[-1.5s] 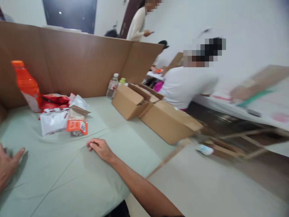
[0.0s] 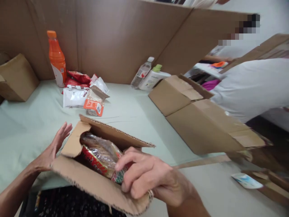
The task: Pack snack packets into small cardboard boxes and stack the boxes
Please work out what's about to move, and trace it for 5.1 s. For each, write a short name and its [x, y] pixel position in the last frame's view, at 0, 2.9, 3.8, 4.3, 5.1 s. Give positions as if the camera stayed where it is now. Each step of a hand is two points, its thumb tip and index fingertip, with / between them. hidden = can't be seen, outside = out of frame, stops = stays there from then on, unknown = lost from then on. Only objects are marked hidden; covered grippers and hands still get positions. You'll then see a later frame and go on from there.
small cardboard box: [99, 166] outside stops
small cardboard box: [208, 127] [208, 127] [208, 127] [189, 130] [103, 154]
clear and red rice cracker packet: [102, 157] [82, 88] stops
left hand: [64, 166]/[65, 123] [6, 136]/outside [86, 166]/[92, 152] [82, 170]/[89, 156] [76, 170]/[67, 127]
right hand: [143, 195]/[133, 205] [106, 117]/[104, 115] [213, 103]/[210, 100] [193, 115]/[197, 127] [117, 161]/[109, 165]

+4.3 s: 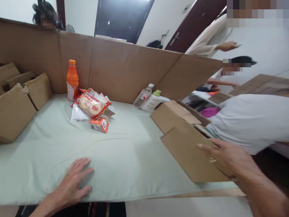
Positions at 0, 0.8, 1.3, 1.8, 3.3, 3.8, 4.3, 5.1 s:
small cardboard box: [194, 154] [108, 166] [109, 166] hidden hidden [97, 157] [54, 132] [55, 91]
white sachets with brown squares: hidden [105, 158] [100, 158] [108, 148] [115, 116] stops
red and cream snack bag: hidden [106, 169] [105, 170] hidden [91, 160] [130, 115] [116, 136] [113, 136]
left hand: [85, 185]/[93, 170] [83, 180]/[77, 137] [85, 182]/[74, 139] unknown
right hand: [195, 138]/[201, 151] [126, 173]/[118, 177] [110, 156]/[108, 159] [127, 145]/[125, 153] [102, 148]/[99, 156] [140, 117]/[136, 117] [123, 126]/[123, 121] [122, 133]/[121, 128]

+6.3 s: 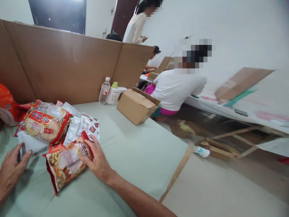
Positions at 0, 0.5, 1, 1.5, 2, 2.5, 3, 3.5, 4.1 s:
small cardboard box: [138, 105] [138, 105] [135, 107] [137, 123] [161, 180] [181, 190] outside outside outside
red and cream snack bag: [69, 162] [59, 164] [58, 165] [56, 170] [54, 175] stops
purple and white tissue pack: hidden hidden hidden hidden hidden [177, 177] outside outside outside
purple and white tissue pack: hidden hidden hidden hidden hidden [163, 178] outside outside outside
left hand: [30, 149]/[25, 143] [44, 195]/[56, 182] [56, 192]/[66, 176] [52, 195]/[57, 176] [91, 201]/[90, 164] [142, 200]/[125, 135] unknown
right hand: [81, 159]/[83, 142] [80, 163]/[78, 147] [139, 107]/[146, 100] [146, 127]/[149, 118] [199, 206]/[186, 182] outside outside outside outside

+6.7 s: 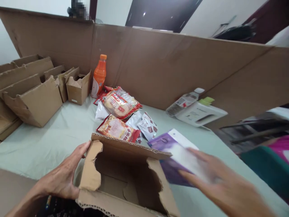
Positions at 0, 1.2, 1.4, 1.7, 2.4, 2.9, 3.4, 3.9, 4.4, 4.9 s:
small cardboard box: [124, 178] [62, 102] stops
purple and white tissue pack: [169, 140] [169, 140] [169, 140] [169, 140] [169, 140] [171, 143] [191, 133] [137, 80] [123, 88] [123, 88]
purple and white tissue pack: hidden [159, 161] [160, 161] [155, 150] [143, 123] stops
left hand: [94, 198]/[91, 142] [67, 128]/[48, 112] [71, 136]/[61, 121] [92, 126]/[89, 115] [95, 126]/[94, 119] [95, 126]/[94, 119] [95, 127]/[94, 121] [94, 128]/[93, 123] [94, 128]/[94, 123] [97, 135]/[98, 131]

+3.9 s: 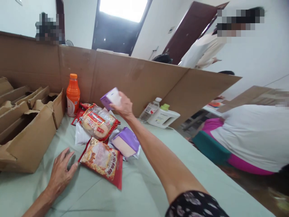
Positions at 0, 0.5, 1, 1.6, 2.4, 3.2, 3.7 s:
small cardboard box: [27, 140] [27, 140] [27, 140] [27, 140] [27, 140] [27, 140] [23, 145]
purple and white tissue pack: [111, 99] [100, 107] stops
left hand: [75, 161]/[74, 153] [75, 161]/[75, 153] [80, 170]/[80, 163] [78, 166]/[78, 154] outside outside [15, 159]/[15, 145]
right hand: [111, 105]/[117, 96] [120, 124]/[117, 122] [115, 188]/[108, 173] outside/[112, 196] outside outside outside

